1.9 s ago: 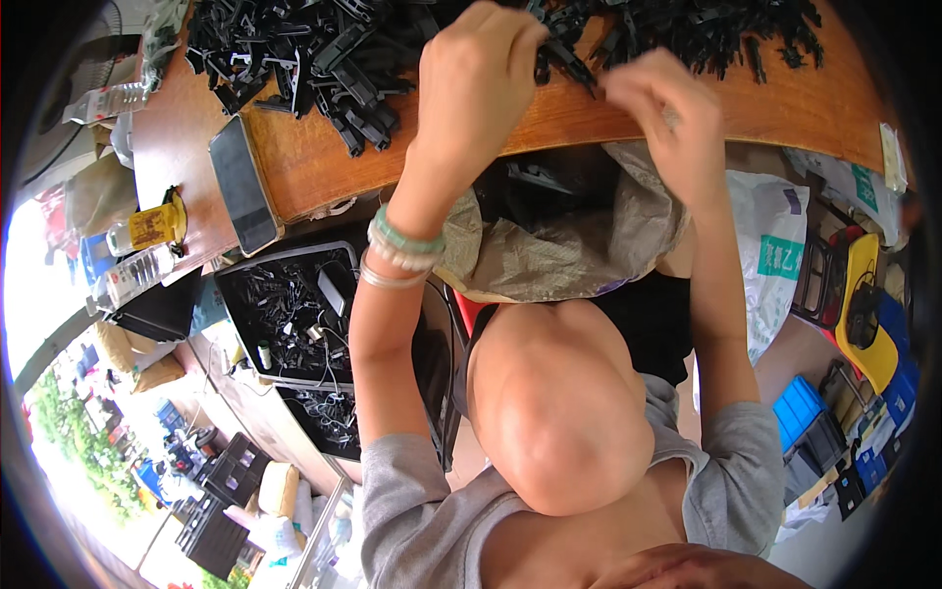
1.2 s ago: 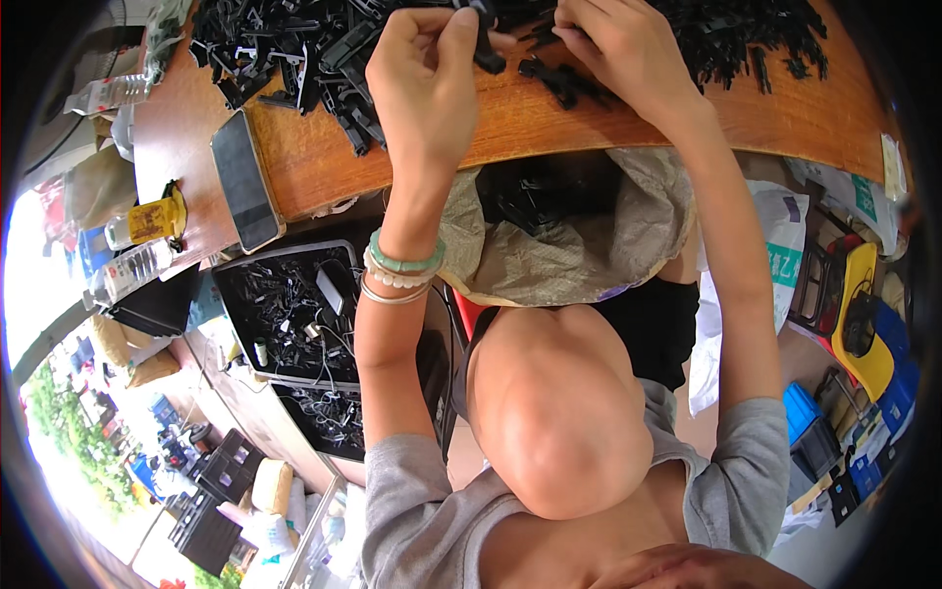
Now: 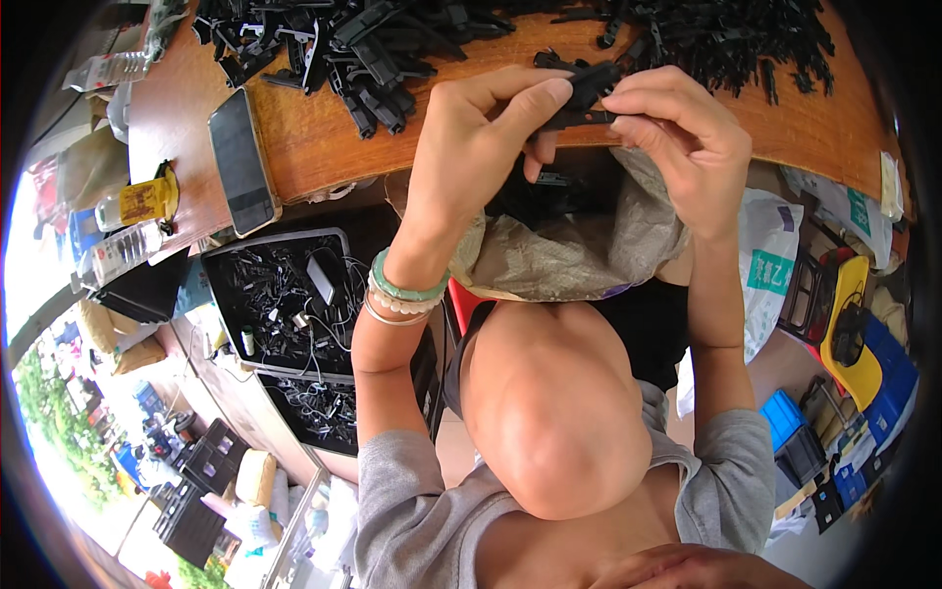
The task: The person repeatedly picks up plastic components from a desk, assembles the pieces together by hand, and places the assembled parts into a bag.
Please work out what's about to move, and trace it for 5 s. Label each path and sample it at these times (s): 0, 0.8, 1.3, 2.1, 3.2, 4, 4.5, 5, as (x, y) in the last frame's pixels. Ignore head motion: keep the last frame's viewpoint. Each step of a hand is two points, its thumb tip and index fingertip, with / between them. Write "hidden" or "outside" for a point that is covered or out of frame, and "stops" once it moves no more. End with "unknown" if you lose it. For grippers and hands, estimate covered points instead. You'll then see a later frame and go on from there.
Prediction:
black plastic housing: (583, 88) (602, 136) hidden hidden hidden hidden hidden hidden
thin black plastic lever: (592, 118) (634, 136) hidden hidden hidden hidden hidden hidden
black plastic housing: hidden hidden hidden (567, 92) (575, 143) hidden hidden hidden
thin black plastic lever: hidden hidden hidden (585, 115) (611, 142) hidden hidden hidden
black plastic housing: hidden hidden hidden hidden hidden (494, 55) (544, 99) (552, 112)
thin black plastic lever: hidden hidden hidden hidden (597, 74) (569, 52) (573, 126) (576, 126)
left hand: (562, 94)/(569, 94) (601, 155)/(602, 115) (520, 69)/(526, 53) (557, 99)/(565, 84) (571, 171)/(574, 130) (486, 78)/(467, 65) (545, 97)/(556, 83) (563, 145)/(557, 101)
right hand: (619, 121)/(610, 102) (620, 137)/(628, 106) (605, 115)/(610, 97) (596, 119)/(591, 98) (601, 149)/(605, 113) (577, 47)/(571, 21) (582, 123)/(567, 115) (597, 123)/(589, 97)

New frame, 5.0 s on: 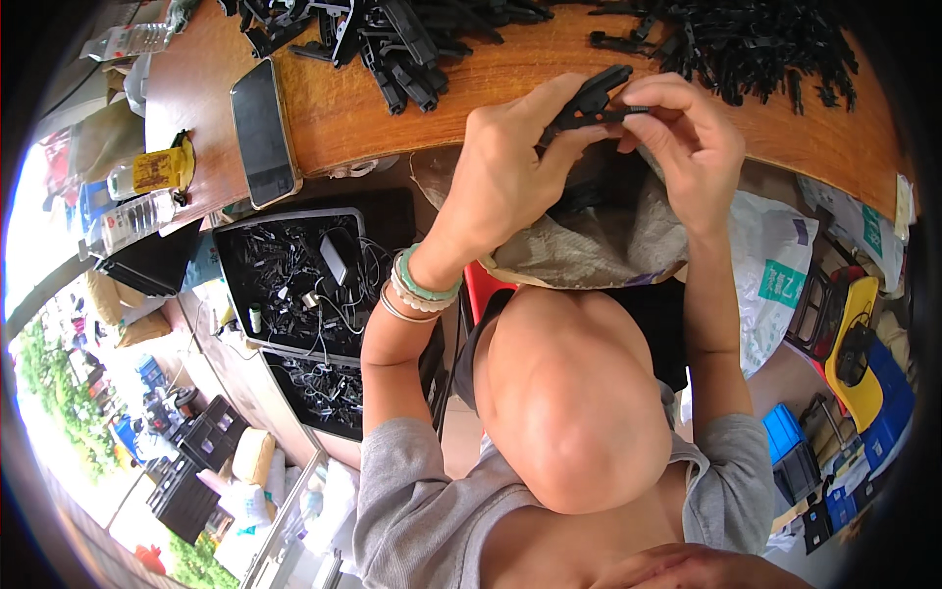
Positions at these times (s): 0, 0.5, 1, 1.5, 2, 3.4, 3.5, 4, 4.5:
black plastic housing: (586, 100) (601, 140) hidden hidden hidden hidden hidden hidden hidden
thin black plastic lever: (612, 113) (640, 133) hidden hidden hidden hidden hidden hidden hidden
black plastic housing: hidden hidden (396, 17) (561, 91) (576, 114) (618, 125) (627, 130) (630, 147) (643, 133)
thin black plastic lever: (620, 44) (620, 44) (612, 43) (613, 132) (614, 126) hidden hidden hidden hidden
left hand: (595, 133)/(591, 89) (603, 165)/(607, 114) (413, 29)/(387, 37) (560, 93)/(537, 86) (583, 145)/(581, 90) (587, 147)/(597, 104) (598, 162)/(620, 116) (617, 181)/(621, 130) (624, 181)/(625, 126)
right hand: (629, 114)/(623, 88) (621, 138)/(626, 108) (624, 47)/(629, 35) (599, 142)/(595, 118) (611, 124)/(618, 87) (611, 138)/(611, 90) (610, 146)/(608, 105) (651, 142)/(629, 121) (640, 146)/(624, 96)

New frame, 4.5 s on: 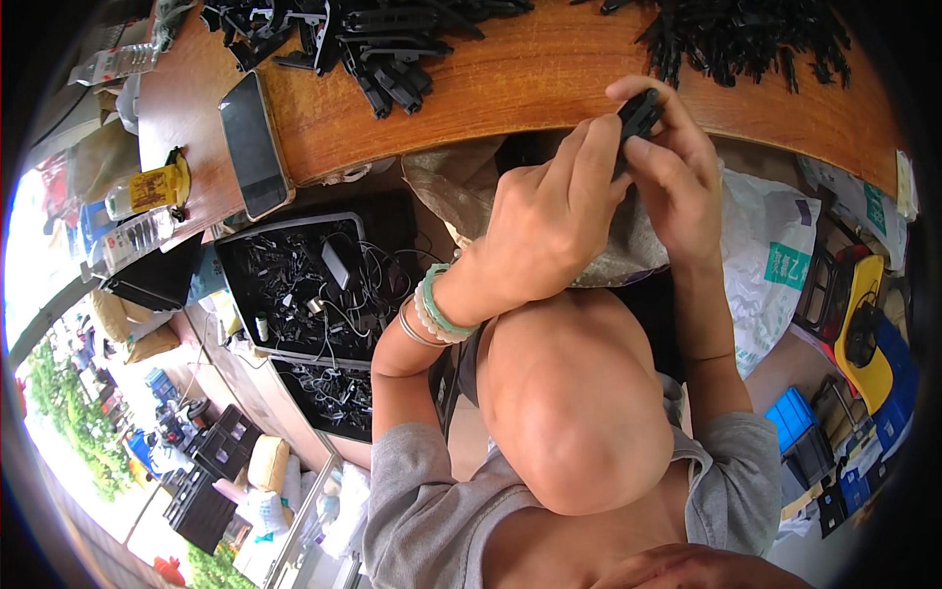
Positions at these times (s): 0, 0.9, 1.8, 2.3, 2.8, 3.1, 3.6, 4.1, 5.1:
black plastic housing: hidden hidden (553, 82) (583, 110) (606, 139) (593, 140) hidden hidden hidden
thin black plastic lever: hidden hidden (594, 97) (611, 125) (636, 138) (632, 136) hidden hidden hidden
black plastic housing: hidden hidden hidden hidden hidden hidden hidden (567, 73) (595, 126)
thin black plastic lever: hidden hidden (589, 17) (589, 17) (589, 17) (589, 17) (590, 20) (590, 93) (635, 123)
left hand: (617, 172)/(613, 115) (397, 51)/(404, 32) (537, 83)/(553, 73) (587, 149)/(575, 92) (592, 166)/(604, 114) (592, 172)/(594, 122) (449, 58)/(454, 35) (545, 73)/(556, 69) (590, 149)/(595, 98)
right hand: (630, 135)/(610, 84) (602, 6)/outside (628, 110)/(619, 89) (616, 131)/(617, 101) (627, 142)/(621, 103) (620, 151)/(618, 114) (586, 29)/(586, 8) (613, 95)/(603, 60) (617, 131)/(620, 93)

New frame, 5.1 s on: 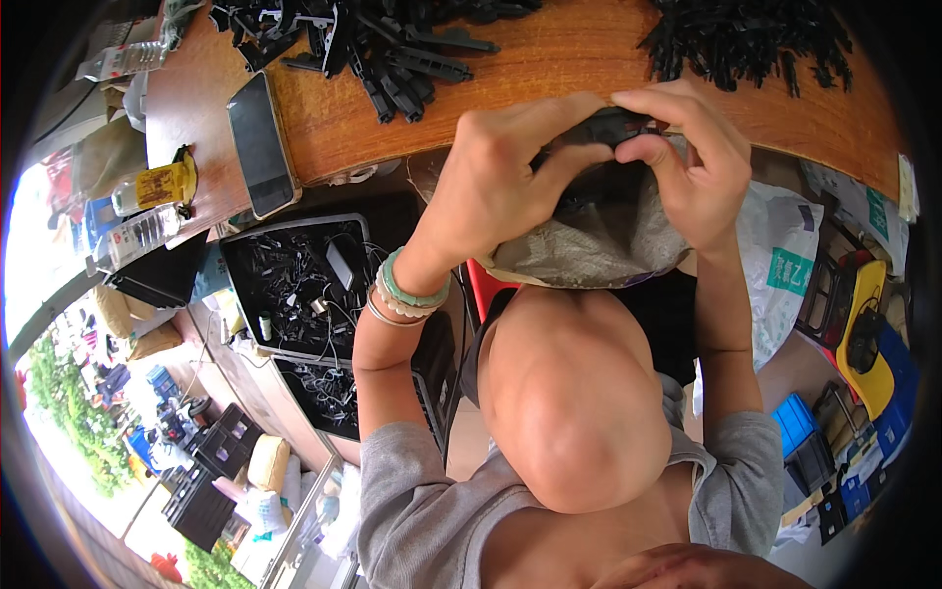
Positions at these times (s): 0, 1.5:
left hand: (593, 153)/(597, 103) (494, 76)/(440, 28)
right hand: (619, 135)/(622, 98) (618, 87)/(622, 75)

